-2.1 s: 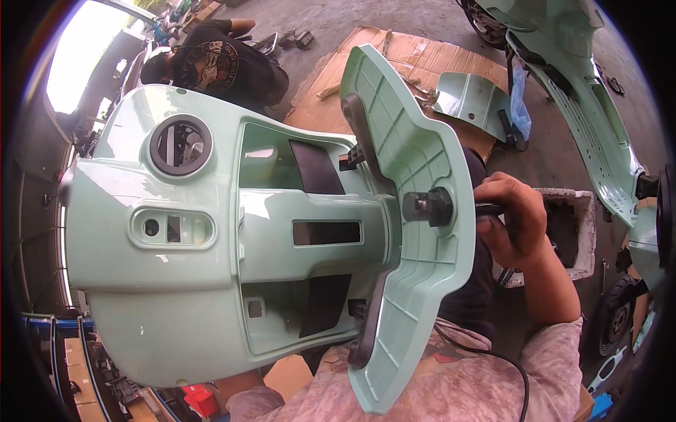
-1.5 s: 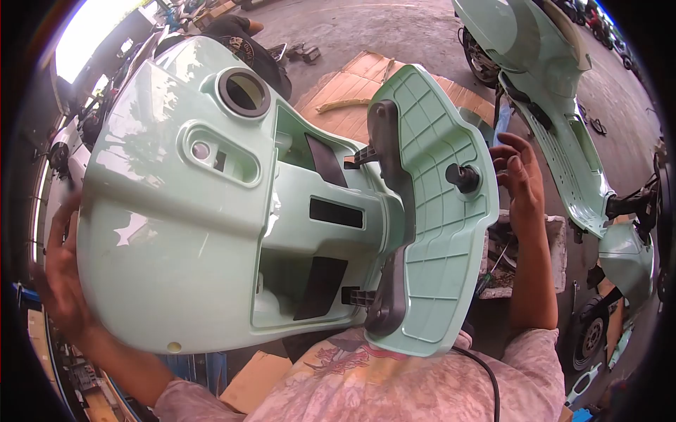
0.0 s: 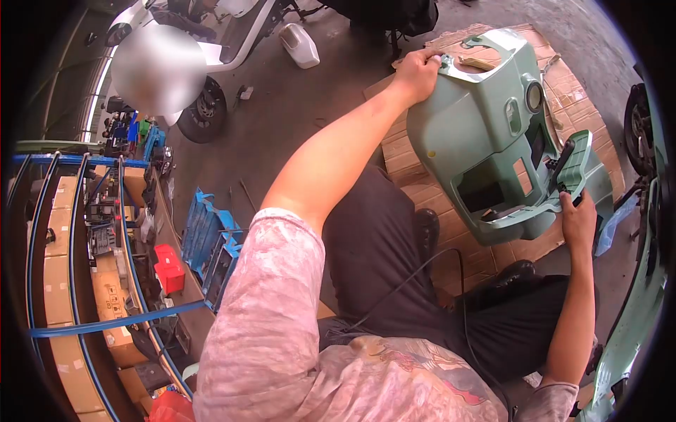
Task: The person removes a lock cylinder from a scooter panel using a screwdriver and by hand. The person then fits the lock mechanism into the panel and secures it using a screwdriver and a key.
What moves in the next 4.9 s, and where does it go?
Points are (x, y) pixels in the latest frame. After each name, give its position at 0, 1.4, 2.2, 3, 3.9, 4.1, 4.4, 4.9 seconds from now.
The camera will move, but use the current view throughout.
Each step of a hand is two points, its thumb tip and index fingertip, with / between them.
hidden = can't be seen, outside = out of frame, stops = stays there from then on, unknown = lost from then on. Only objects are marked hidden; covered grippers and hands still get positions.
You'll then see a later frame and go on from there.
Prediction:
mint green scooter panel with hinged lid: (496, 142) (473, 166) hidden (480, 157) stops
left hand: (440, 58)/(447, 60) (217, 356)/(226, 365) (106, 213)/(114, 214) (105, 166)/(107, 168) (156, 64)/(158, 66) (163, 60)/(164, 63) (178, 53)/(179, 56) (186, 46)/(187, 48)
right hand: (566, 192)/(573, 190) (507, 185)/(525, 178) (221, 106)/(237, 103) (144, 127)/(149, 128) (179, 55)/(181, 56) (205, 43)/(208, 44) (262, 37)/(265, 38) (261, 24)/(264, 24)

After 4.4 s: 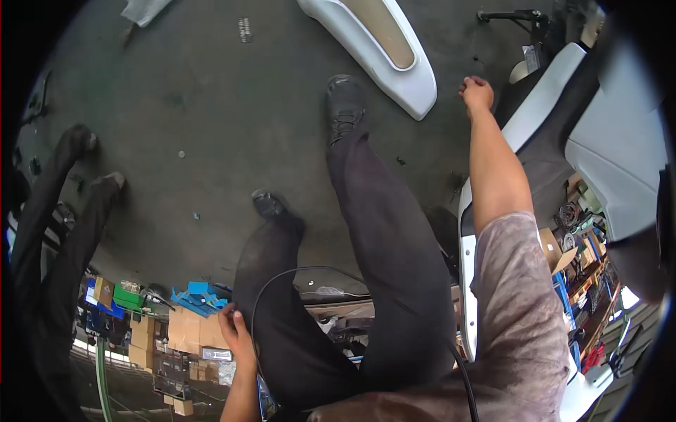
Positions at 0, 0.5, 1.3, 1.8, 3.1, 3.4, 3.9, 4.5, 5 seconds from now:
small metal lock piece: (475, 59) (467, 37) outside outside (499, 345) (531, 319) hidden hidden (617, 222)
left hand: (235, 312)/(233, 305) (246, 293)/(241, 285) outside outside (537, 383)/(538, 376) (572, 339)/(571, 334) (604, 297)/(603, 293) (622, 271)/(621, 267) (608, 221)/(606, 214)
right hand: (464, 76)/(470, 77) (466, 40)/(466, 37) outside outside (499, 342)/(500, 340) (530, 317)/(528, 316) (548, 274)/(545, 273) (604, 277)/(601, 276) (616, 222)/(616, 219)

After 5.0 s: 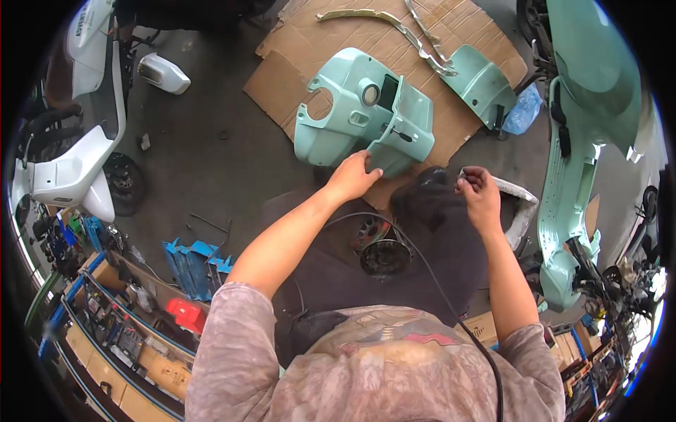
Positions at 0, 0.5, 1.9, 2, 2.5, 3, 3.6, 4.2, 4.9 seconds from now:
black-headed key: (405, 137) (405, 137) (436, 158) (434, 157) (434, 157) (433, 157) (433, 157) (433, 157) hidden
small metal lock piece: (463, 174) (417, 131) hidden hidden hidden (448, 147) (437, 148) (431, 148) (420, 145)
left hand: (380, 171)/(368, 154) (394, 150)/(387, 135) (419, 161)/(410, 142) stops
right hand: (460, 181)/(463, 171) (420, 135)/(417, 129) (440, 153)/(440, 162) (438, 152)/(438, 162) (439, 147)/(433, 162) (452, 149)/(446, 145) (444, 149)/(437, 142) (433, 149)/(433, 144) (423, 144)/(427, 142)

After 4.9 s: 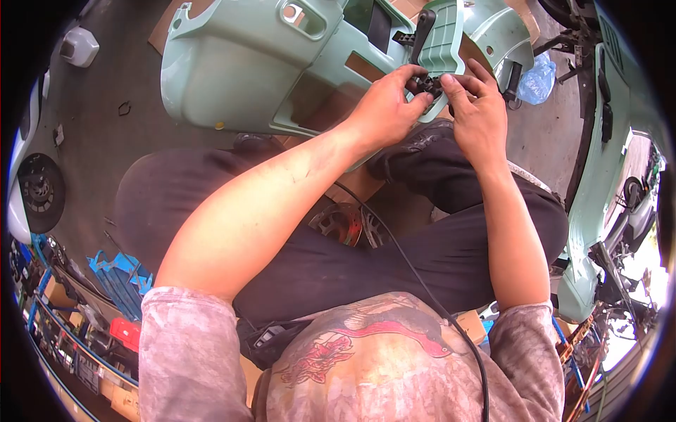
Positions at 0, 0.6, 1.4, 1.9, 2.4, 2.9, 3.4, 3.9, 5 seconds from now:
mint green scooter panel with hinged lid: (312, 61) (315, 63) (314, 62) (313, 64) (312, 62) (312, 63) (317, 53) (327, 52) (327, 51)
small metal lock piece: (433, 83) (435, 86) (432, 83) (430, 87) (429, 86) (427, 87) (425, 88) (411, 76) hidden
left hand: (435, 99)/(422, 74) (436, 95)/(429, 79) (428, 93)/(422, 74) (428, 98)/(423, 78) (427, 97)/(421, 78) (425, 96)/(422, 81) (426, 82)/(422, 82) (410, 69)/(416, 76) (416, 74)/(410, 70)
right hand: (443, 80)/(445, 80) (447, 78)/(449, 84) (442, 92)/(447, 79) (440, 95)/(445, 85) (439, 95)/(443, 81) (438, 93)/(442, 83) (467, 91)/(461, 92) (443, 103)/(443, 103) (447, 99)/(437, 103)

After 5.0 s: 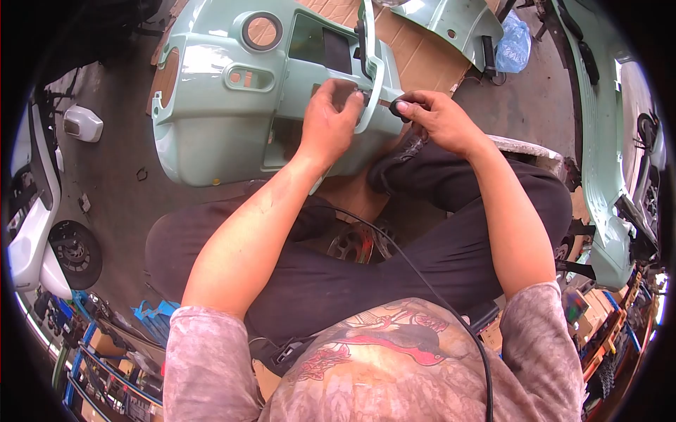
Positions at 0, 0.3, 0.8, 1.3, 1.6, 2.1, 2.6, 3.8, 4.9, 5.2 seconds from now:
black-headed key: (399, 108) (396, 105) (391, 105) (391, 106) (383, 106) (391, 104) (404, 111) (433, 123) hidden hidden
left hand: (359, 91)/(357, 88) (351, 92)/(340, 90) (346, 96)/(340, 92) (345, 95)/(339, 92) (338, 92)/(330, 94) (344, 93)/(345, 82) (356, 103)/(364, 93) (396, 108)/(398, 92) (393, 129)/(397, 110) (395, 130)/(402, 112)
right hand: (398, 103)/(396, 109) (391, 113)/(393, 98) (393, 102)/(391, 102) (392, 103)/(396, 107) (387, 109)/(391, 108) (395, 105)/(399, 105) (408, 111)/(416, 113) (453, 59)/(434, 66) (438, 46)/(419, 62) (431, 49)/(413, 64)

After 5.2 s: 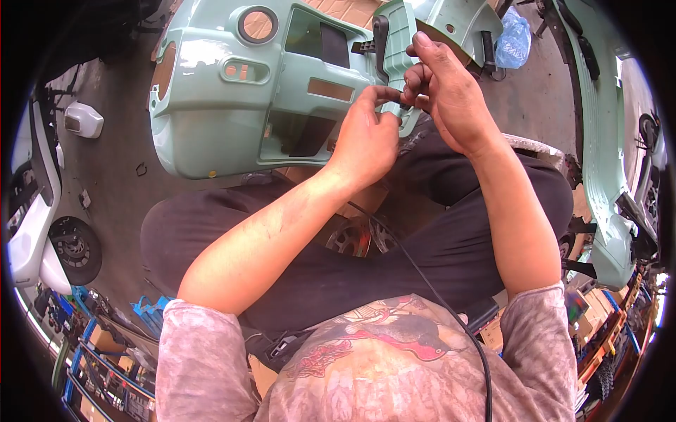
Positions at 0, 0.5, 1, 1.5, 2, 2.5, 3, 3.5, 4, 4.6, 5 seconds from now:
left hand: (390, 120)/(398, 103) (390, 101)/(384, 85) (392, 101)/(388, 87) (392, 111)/(379, 96) (389, 129)/(391, 100) (398, 131)/(400, 101) (393, 123)/(401, 96) (396, 124)/(404, 98) (395, 124)/(402, 103) (392, 118)/(394, 94) (391, 111)/(387, 86)
right hand: (424, 38)/(407, 54) (411, 99)/(416, 89) (408, 100)/(407, 89) (415, 89)/(410, 85) (419, 93)/(414, 89) (465, 46)/(441, 60) (451, 29)/(418, 50) (449, 36)/(417, 53) (459, 35)/(423, 50) (443, 36)/(407, 54) (452, 38)/(427, 48)

